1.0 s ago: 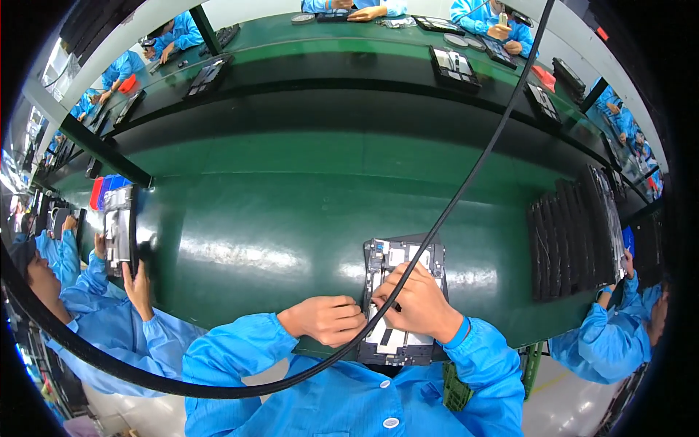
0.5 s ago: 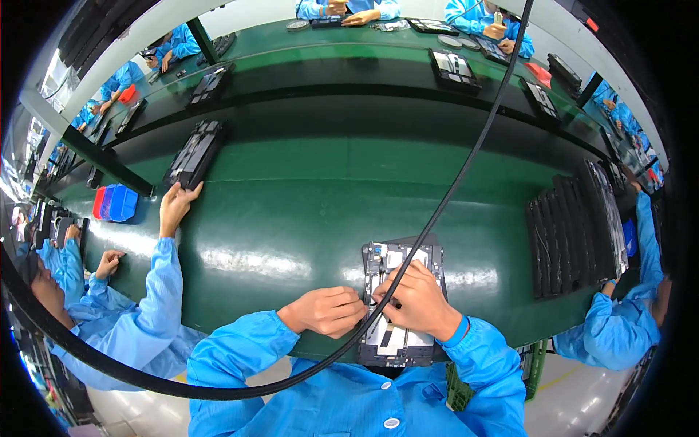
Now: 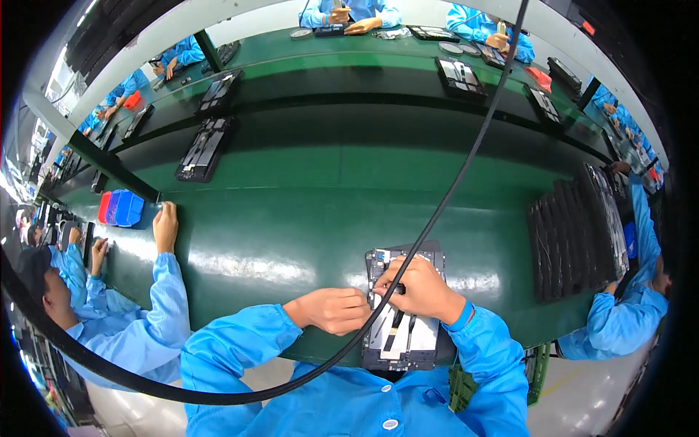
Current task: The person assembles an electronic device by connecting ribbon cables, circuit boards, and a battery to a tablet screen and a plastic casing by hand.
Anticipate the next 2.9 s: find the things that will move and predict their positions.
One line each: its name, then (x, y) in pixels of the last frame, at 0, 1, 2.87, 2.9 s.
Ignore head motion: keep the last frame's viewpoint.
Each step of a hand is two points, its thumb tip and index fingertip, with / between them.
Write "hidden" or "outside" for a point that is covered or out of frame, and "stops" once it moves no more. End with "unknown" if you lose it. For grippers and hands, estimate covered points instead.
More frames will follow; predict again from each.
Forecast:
small ribbon cable: (372, 297) (372, 282) (379, 275) (379, 275)
left hand: (354, 321)/(365, 311) (356, 300)/(368, 293) (356, 292)/(375, 281) (358, 292)/(377, 281)
right hand: (379, 290)/(383, 288) (381, 279)/(374, 276) (385, 276)/(378, 263) (386, 277)/(379, 262)

